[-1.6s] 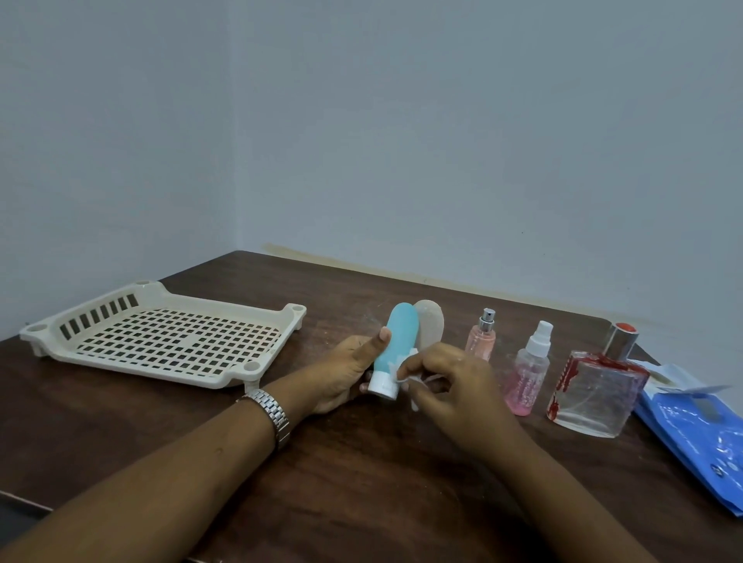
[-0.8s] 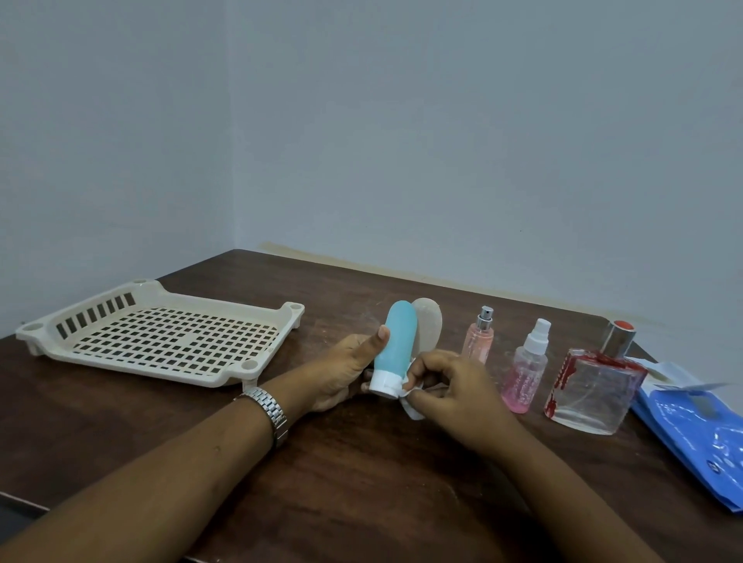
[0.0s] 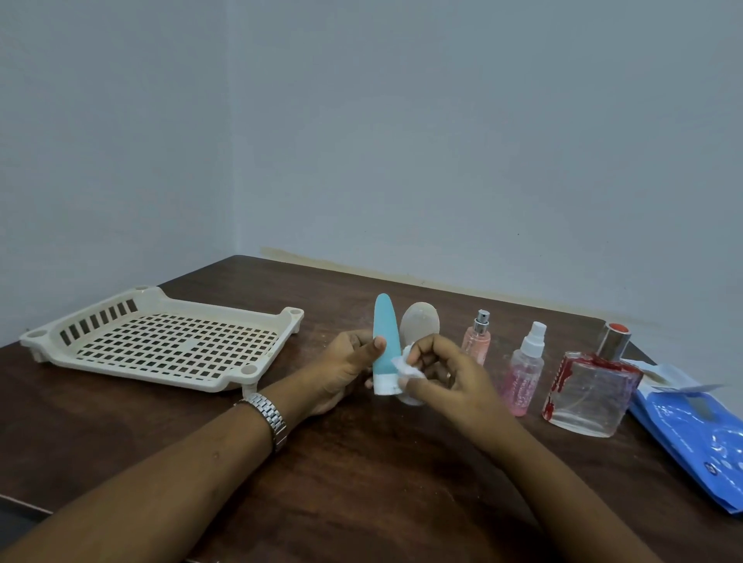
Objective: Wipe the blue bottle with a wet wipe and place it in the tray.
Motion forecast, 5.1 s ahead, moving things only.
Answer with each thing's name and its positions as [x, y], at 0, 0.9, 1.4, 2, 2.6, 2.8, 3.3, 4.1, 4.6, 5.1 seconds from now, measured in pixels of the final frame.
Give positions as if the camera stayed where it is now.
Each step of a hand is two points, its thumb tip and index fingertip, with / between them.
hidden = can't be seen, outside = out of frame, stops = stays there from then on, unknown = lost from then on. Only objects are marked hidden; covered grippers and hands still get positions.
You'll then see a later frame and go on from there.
blue squeeze bottle with white cap: [387, 344] [369, 351] [375, 356] [368, 351] [380, 349] [387, 340] [376, 348] [370, 355] [370, 359] [368, 363]
white wet wipe: [406, 370] [400, 400] [423, 373] [363, 387] [360, 387] [368, 371] [367, 394] [378, 390] [389, 385] [387, 386]
left hand: [393, 345]/[399, 361] [343, 302]/[403, 329] [320, 295]/[384, 312] [325, 298]/[394, 341] [334, 296]/[399, 330] [343, 297]/[404, 334] [347, 301]/[404, 335] [340, 298]/[394, 339] [334, 299]/[392, 341] [334, 300]/[391, 343]
right hand: [398, 382]/[406, 365] [388, 386]/[394, 374] [425, 350]/[424, 346] [368, 397]/[354, 386] [366, 393]/[351, 382] [371, 379]/[358, 371] [360, 386]/[353, 392] [387, 381]/[371, 383] [397, 383]/[380, 376] [392, 386]/[379, 377]

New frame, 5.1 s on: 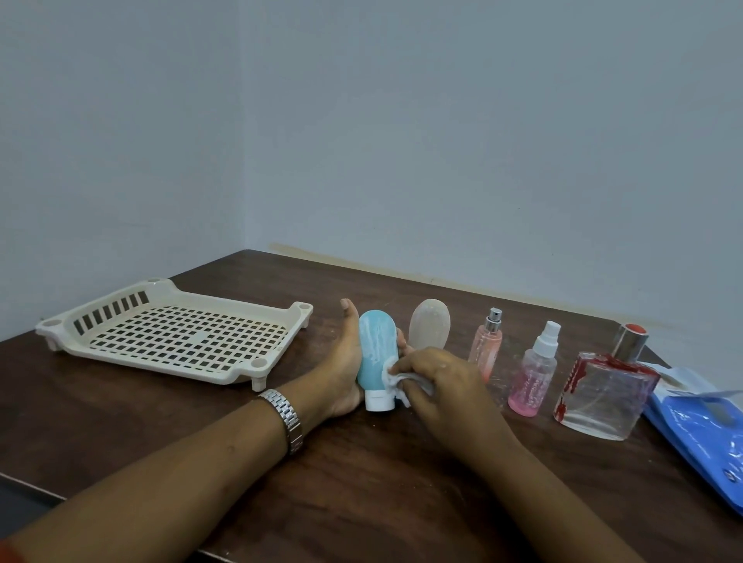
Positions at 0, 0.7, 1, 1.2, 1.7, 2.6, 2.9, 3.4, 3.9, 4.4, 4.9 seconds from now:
blue squeeze bottle with white cap: [377, 359] [381, 364] [381, 365] [386, 366] [390, 373] [382, 368] [381, 367] [386, 369] stops
white wet wipe: [397, 382] [418, 379] [413, 388] [418, 383] [429, 361] [410, 386] [406, 384] [400, 376] [400, 366] [409, 368] [410, 366]
left hand: [344, 295]/[401, 340] [357, 295]/[407, 353] [355, 297]/[413, 357] [361, 299]/[435, 349] [373, 301]/[432, 363] [347, 293]/[430, 337] [350, 292]/[433, 341] [359, 295]/[425, 360] stops
right hand: [402, 383]/[388, 373] [408, 370]/[404, 363] [400, 380]/[406, 372] [405, 376]/[408, 369] [421, 349]/[427, 334] [400, 381]/[397, 372] [401, 376]/[392, 370] [407, 373]/[391, 366] [409, 373]/[393, 366] [404, 365]/[393, 357] [407, 362]/[396, 353]

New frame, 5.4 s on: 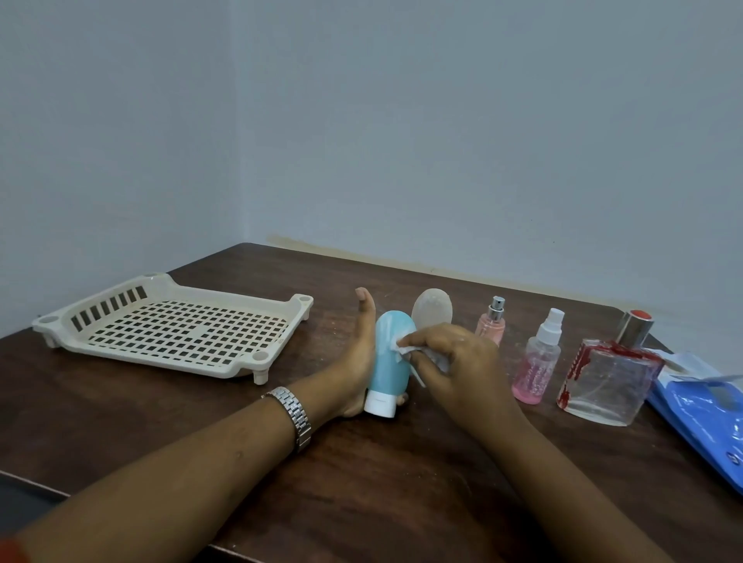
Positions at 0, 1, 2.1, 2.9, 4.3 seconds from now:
blue squeeze bottle with white cap: [390, 363] [391, 363] [391, 364] [398, 364] [413, 368]
white wet wipe: [413, 354] [412, 351] [412, 345] [413, 321] [449, 325]
left hand: [365, 291]/[422, 354] [370, 291]/[424, 352] [367, 294]/[427, 348] [380, 297]/[429, 357] [456, 386]/[443, 368]
right hand: [410, 352]/[398, 340] [413, 350]/[402, 340] [416, 346]/[401, 339] [424, 322]/[411, 312] [439, 314]/[429, 310]

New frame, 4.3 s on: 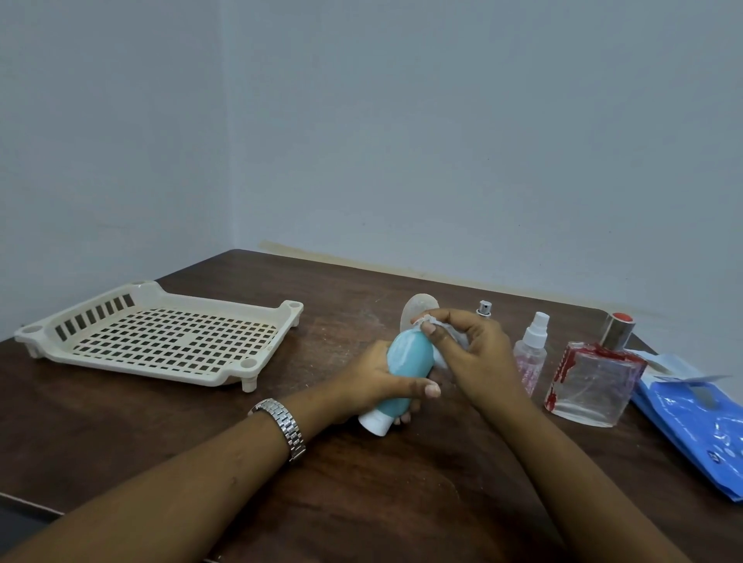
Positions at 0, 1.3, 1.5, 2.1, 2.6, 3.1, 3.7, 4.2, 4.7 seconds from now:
blue squeeze bottle with white cap: [402, 374] [388, 375] [400, 373] [406, 378] [403, 379] [399, 380] [399, 376] [403, 376] [399, 342]
white wet wipe: [437, 331] [420, 355] [436, 348] [423, 328] [418, 339] [396, 342] [392, 352] [402, 329] [382, 352]
left hand: [444, 390]/[432, 374] [420, 337]/[422, 369] [434, 407]/[431, 376] [416, 418]/[436, 370] [417, 416]/[429, 386] [415, 412]/[430, 379] [413, 409]/[424, 375] [416, 410]/[426, 377] [409, 403]/[419, 377]
right hand: [427, 320]/[417, 316] [426, 350]/[413, 337] [427, 337]/[422, 329] [427, 328]/[418, 315] [427, 339]/[412, 323] [415, 372]/[390, 356] [412, 362]/[390, 365] [414, 354]/[400, 328] [394, 376]/[371, 363]

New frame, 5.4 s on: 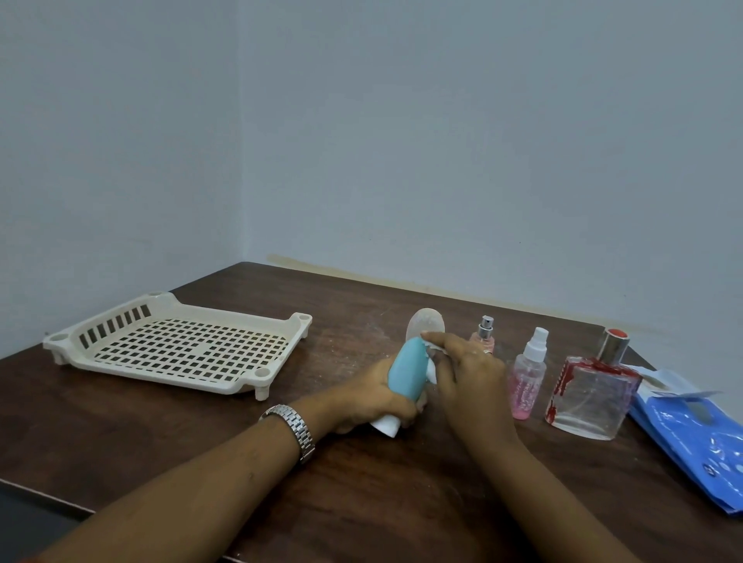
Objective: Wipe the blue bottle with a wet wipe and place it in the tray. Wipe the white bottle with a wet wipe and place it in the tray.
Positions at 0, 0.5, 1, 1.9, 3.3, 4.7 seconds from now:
blue squeeze bottle with white cap: [405, 380] [394, 370] [393, 379] [397, 376] [132, 296] [89, 317]
white wet wipe: [432, 362] [419, 383] [389, 368] [419, 358] [321, 356] [314, 363]
left hand: [416, 417]/[431, 384] [410, 325]/[433, 345] [389, 321]/[422, 375] [385, 318]/[425, 374] [139, 282]/[148, 264] [92, 318]/[118, 267]
right hand: [440, 353]/[423, 334] [417, 368]/[406, 356] [402, 366]/[384, 362] [425, 357]/[415, 349] [323, 351]/[319, 353] [311, 355]/[306, 352]

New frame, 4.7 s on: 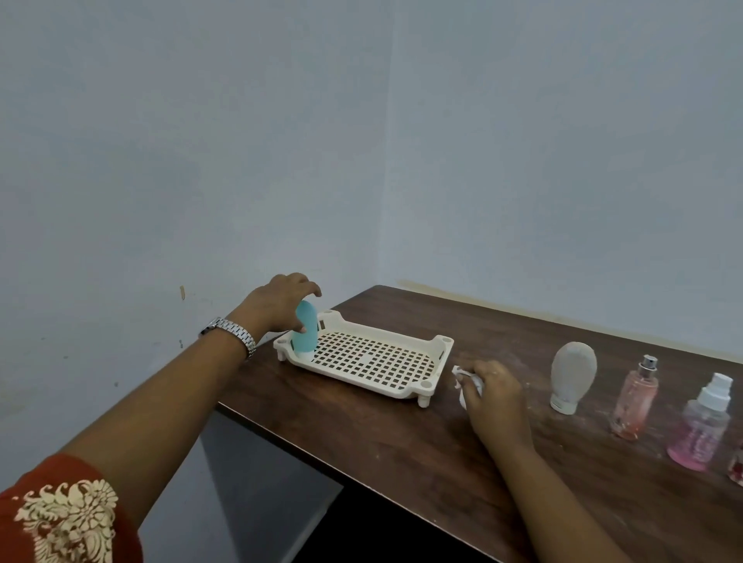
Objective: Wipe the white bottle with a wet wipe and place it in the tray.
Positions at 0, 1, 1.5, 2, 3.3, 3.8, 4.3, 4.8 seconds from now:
blue squeeze bottle with white cap: [305, 330] [322, 331] stops
white wet wipe: [466, 382] [588, 413] [610, 416] [607, 418] [606, 423] [594, 423] [597, 418] [616, 397]
white squeeze bottle: [571, 377] [570, 374] [571, 381] [569, 383] [567, 381] [570, 384] [573, 386] [590, 365]
slim peach perfume bottle: [635, 399] [635, 399] [660, 378] [671, 386] stops
left hand: [304, 330]/[318, 293] [575, 408]/[557, 360] [573, 420]/[570, 388] [573, 419]/[570, 396] [578, 418]/[572, 402] [576, 422]/[575, 410] [583, 418]/[578, 413] [568, 344]/[613, 405]
right hand: [464, 375]/[458, 372] [583, 410]/[578, 398] [594, 403]/[596, 395] [596, 404]/[592, 391] [597, 409]/[587, 399] [589, 413]/[578, 403] [599, 408]/[585, 398] [608, 392]/[605, 378]

